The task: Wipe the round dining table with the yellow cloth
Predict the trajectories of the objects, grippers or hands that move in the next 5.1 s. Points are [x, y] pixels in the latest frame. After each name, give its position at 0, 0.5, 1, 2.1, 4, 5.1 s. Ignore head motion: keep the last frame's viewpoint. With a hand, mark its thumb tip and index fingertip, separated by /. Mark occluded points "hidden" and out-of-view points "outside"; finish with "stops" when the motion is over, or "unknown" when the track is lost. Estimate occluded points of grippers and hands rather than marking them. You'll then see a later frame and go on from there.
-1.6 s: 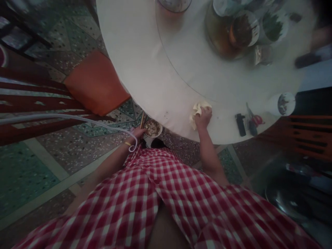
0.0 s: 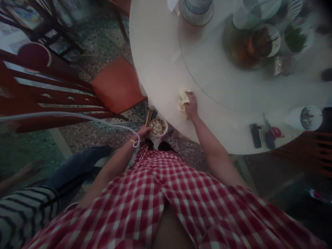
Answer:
yellow cloth: [184, 100] [180, 91] [154, 110] [169, 133] [165, 74] [138, 42]
small bowl of food scraps: [158, 127] [152, 121] [148, 118] [159, 103] [196, 111] [196, 111]
bunch of chopsticks: [148, 120] [139, 117] [136, 117] [151, 98] hidden outside
left hand: [152, 131]/[150, 129] [145, 126]/[141, 126] [142, 122]/[139, 123] [156, 110]/[149, 109] unknown
right hand: [182, 99]/[183, 92] [179, 91]/[178, 85] [157, 108]/[152, 99] [170, 133]/[169, 125] [164, 73]/[170, 68] [137, 42]/[139, 35]

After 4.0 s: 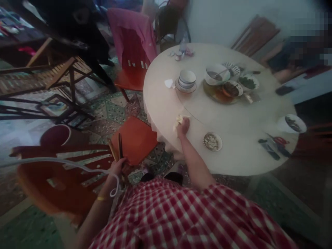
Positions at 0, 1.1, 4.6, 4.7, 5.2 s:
yellow cloth: [179, 122] [155, 109] hidden [137, 102] [156, 99]
bunch of chopsticks: hidden [85, 136] [33, 43] [55, 48] [108, 61]
right hand: [179, 123]/[181, 118] [155, 109]/[155, 105] unknown

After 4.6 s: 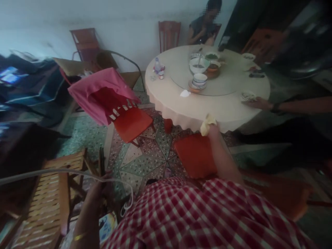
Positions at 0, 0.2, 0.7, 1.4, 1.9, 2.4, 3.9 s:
yellow cloth: hidden [204, 118] [201, 107] [199, 96] [184, 92] [171, 83] [169, 98]
bunch of chopsticks: [100, 168] [119, 150] [154, 116] [179, 92] [174, 91] [149, 85] [144, 82]
crumpled white tissue: [185, 93] [185, 93] [185, 93] [185, 93] [170, 91] [148, 87] [143, 86]

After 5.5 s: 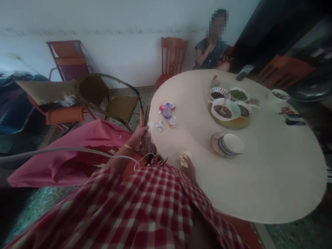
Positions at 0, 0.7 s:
bunch of chopsticks: [144, 121] [134, 98]
crumpled white tissue: [150, 126] [138, 101]
left hand: [149, 128]/[147, 126] [136, 102]/[134, 102]

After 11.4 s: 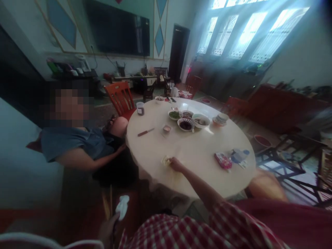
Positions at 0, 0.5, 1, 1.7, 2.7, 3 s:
yellow cloth: [167, 162] [160, 148] [165, 172] [210, 170] [224, 182] [195, 181]
bunch of chopsticks: hidden hidden [132, 208] [155, 190] [168, 189] [168, 189]
crumpled white tissue: hidden hidden [142, 204] [161, 196] [174, 196] [174, 196]
right hand: [171, 165]/[167, 164] [162, 148]/[160, 145] [166, 172]/[162, 174] [213, 169]/[209, 166] [227, 181]/[222, 177] [198, 183]/[194, 177]

